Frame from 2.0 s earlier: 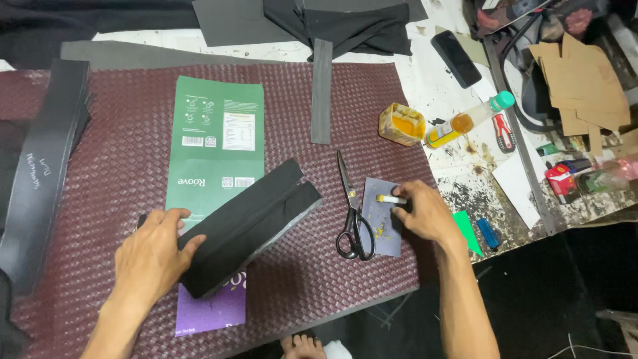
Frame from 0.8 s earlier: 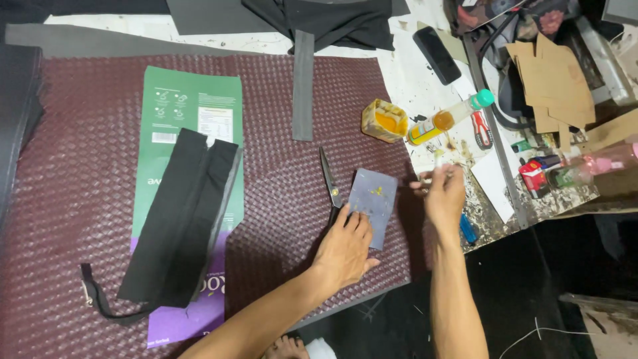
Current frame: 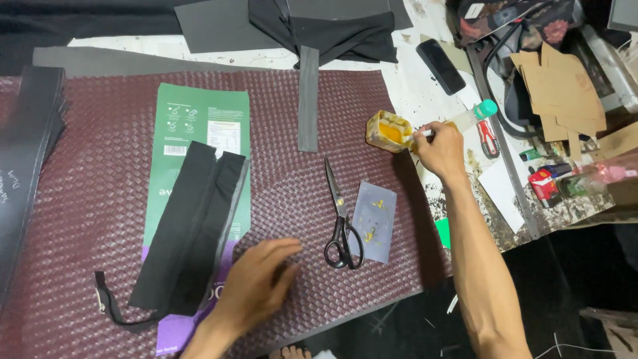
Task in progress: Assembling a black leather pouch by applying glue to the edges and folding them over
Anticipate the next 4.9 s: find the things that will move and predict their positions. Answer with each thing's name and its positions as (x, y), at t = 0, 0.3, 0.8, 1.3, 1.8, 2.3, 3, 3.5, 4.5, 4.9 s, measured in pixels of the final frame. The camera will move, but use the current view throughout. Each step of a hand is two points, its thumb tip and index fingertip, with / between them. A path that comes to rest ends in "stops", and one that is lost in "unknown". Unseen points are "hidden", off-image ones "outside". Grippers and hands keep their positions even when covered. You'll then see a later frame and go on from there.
black leather zipper pouch panel: (191, 229) (195, 227) (195, 227) (184, 228) (96, 321) (172, 208) (191, 257) stops
small white glue applicator: (423, 135) (404, 150) (301, 212) (300, 216) (300, 226) (313, 232) (296, 241) (292, 241) (245, 207) (293, 230)
left hand: (297, 268)/(301, 248) (204, 301)/(183, 266) (159, 314)/(165, 293) (107, 316)/(117, 296) outside/(21, 216) (146, 353)/(179, 312) (233, 242)/(190, 222) (222, 243)/(194, 224) (209, 240)/(191, 217) (199, 203)/(188, 170)
right hand: (417, 133)/(419, 135) (404, 146)/(405, 148) (304, 221)/(306, 213) (300, 225)/(302, 217) (302, 234)/(304, 228) (317, 238)/(317, 233) (298, 248)/(299, 239) (293, 247)/(295, 238) (248, 209)/(249, 201) (295, 230)/(296, 223)

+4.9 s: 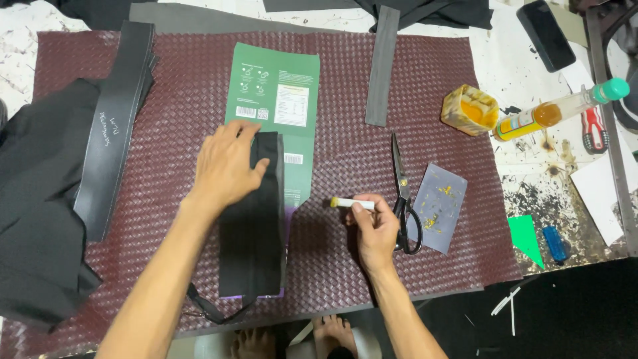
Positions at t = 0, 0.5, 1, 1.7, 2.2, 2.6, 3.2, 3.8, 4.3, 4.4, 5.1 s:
black leather zipper pouch panel: (252, 213) (256, 192) (235, 253) (287, 236) (286, 231) (286, 229) (286, 232) (288, 232) (286, 218) (287, 204) (278, 181)
small white glue applicator: (352, 203) (352, 208) (359, 206) (358, 208) (341, 227) (336, 229) (321, 203) (308, 253) (491, 114) (493, 101) (516, 109)
left hand: (266, 166)/(258, 132) (246, 143)/(240, 122) (223, 334)/(239, 322) (310, 318)/(299, 276) (309, 257)/(296, 228) (298, 234)/(292, 236) (290, 233)/(289, 230) (285, 232)/(284, 229) (290, 218)/(288, 219) (289, 202)/(288, 203) (284, 176)/(287, 174)
right hand: (355, 204)/(355, 197) (355, 208)/(355, 203) (361, 210)/(361, 204) (362, 211)/(360, 205) (347, 222)/(343, 230) (339, 224)/(336, 231) (318, 204)/(323, 205) (303, 260)/(307, 252) (484, 117)/(490, 116) (488, 104)/(494, 104) (512, 106)/(517, 108)

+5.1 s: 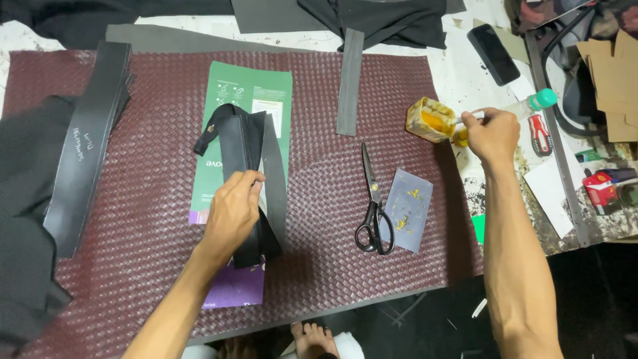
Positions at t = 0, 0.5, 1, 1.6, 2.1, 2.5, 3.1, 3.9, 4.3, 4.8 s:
small white glue applicator: (468, 118) (370, 160) (284, 202) (285, 205) (274, 161) (282, 193) (445, 113) (333, 121) (270, 120) (263, 127)
left hand: (258, 184)/(261, 182) (267, 209)/(262, 184) (267, 209)/(260, 185) (267, 205)/(261, 189) (252, 202)/(263, 189) (248, 204)/(263, 187) (268, 189)/(273, 177) (250, 166)/(242, 151) (248, 165)/(244, 150) (252, 163)/(249, 164)
right hand: (464, 115)/(469, 117) (372, 153)/(371, 153) (282, 204)/(284, 199) (278, 216)/(279, 208) (270, 167)/(275, 160) (282, 191)/(281, 188) (444, 116)/(444, 113) (337, 123)/(341, 112) (269, 123)/(269, 115) (260, 132)/(258, 126)

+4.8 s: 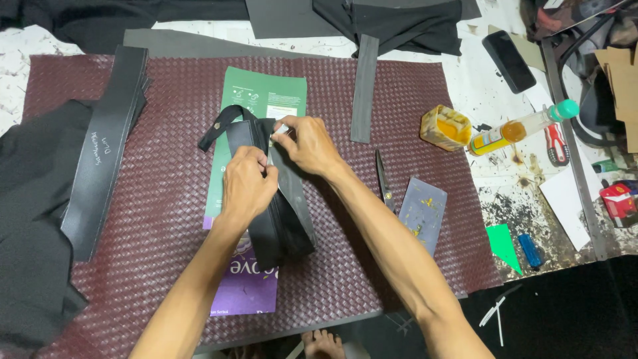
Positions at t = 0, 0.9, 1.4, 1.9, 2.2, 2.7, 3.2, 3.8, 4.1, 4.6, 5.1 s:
black leather zipper pouch panel: (273, 192) (272, 192) (270, 192) (270, 194) (270, 193) (269, 192) (270, 189) (272, 191) (269, 190) (248, 219) (251, 218)
small white glue applicator: (280, 132) (287, 145) (289, 149) (294, 191) (303, 213) (311, 226) (365, 194) (414, 189) stops
left hand: (268, 167)/(265, 168) (269, 166)/(266, 168) (269, 168)/(266, 171) (268, 168)/(265, 171) (270, 168)/(266, 172) (271, 169)/(267, 172) (272, 168)/(267, 171) (247, 157)/(211, 129) (250, 155)/(212, 120) (211, 258)/(190, 237) (254, 247)/(262, 218)
right hand: (277, 137)/(275, 131) (285, 149)/(285, 143) (286, 155)/(288, 152) (291, 198)/(293, 195) (299, 222)/(303, 219) (306, 230)/(314, 230) (372, 187)/(366, 198) (391, 210)/(399, 202) (273, 277)/(268, 264) (333, 249)/(324, 232) (271, 248)/(269, 222)

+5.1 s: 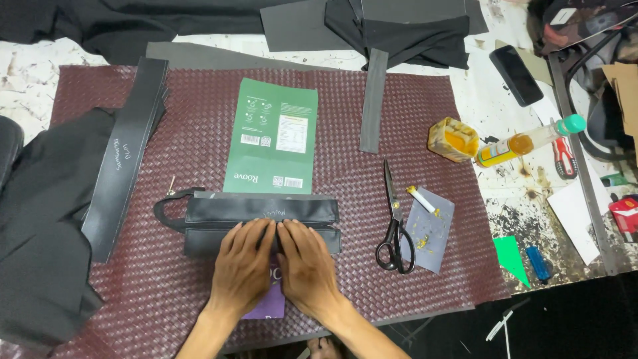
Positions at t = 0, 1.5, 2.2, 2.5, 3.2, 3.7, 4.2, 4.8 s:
left hand: (264, 253)/(273, 225) (291, 247)/(299, 220) (294, 251)/(312, 219) (303, 249)/(313, 218) (308, 246)/(314, 213) (309, 246)/(318, 214) (313, 245)/(318, 212) (313, 246)/(313, 206)
right hand: (282, 254)/(280, 228) (307, 240)/(310, 212) (310, 241)/(314, 216) (314, 241)/(315, 214) (316, 238)/(327, 205) (319, 229)/(325, 197) (321, 232)/(320, 204) (322, 233)/(315, 208)

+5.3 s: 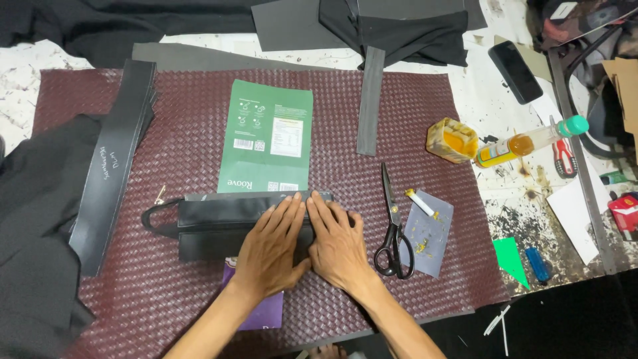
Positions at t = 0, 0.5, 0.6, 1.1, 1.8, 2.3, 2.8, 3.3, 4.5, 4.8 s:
black leather zipper pouch panel: (256, 225) (256, 224) (256, 224) (256, 222) (255, 223) (293, 226) stops
left hand: (312, 259)/(305, 205) (253, 252)/(249, 223) (251, 253)/(249, 221) (252, 246)/(239, 206) (208, 254)/(205, 221) (257, 275)/(251, 232) (252, 265)/(241, 222) (266, 259)/(245, 219) (328, 245)/(312, 205) (339, 246)/(325, 204)
right hand: (317, 245)/(310, 201) (298, 241)/(280, 220) (282, 242)/(262, 223) (263, 251)/(265, 207) (251, 243)/(237, 218) (283, 244)/(269, 225) (260, 251)/(247, 222) (266, 257)/(266, 216) (317, 237)/(321, 198) (323, 232)/(333, 197)

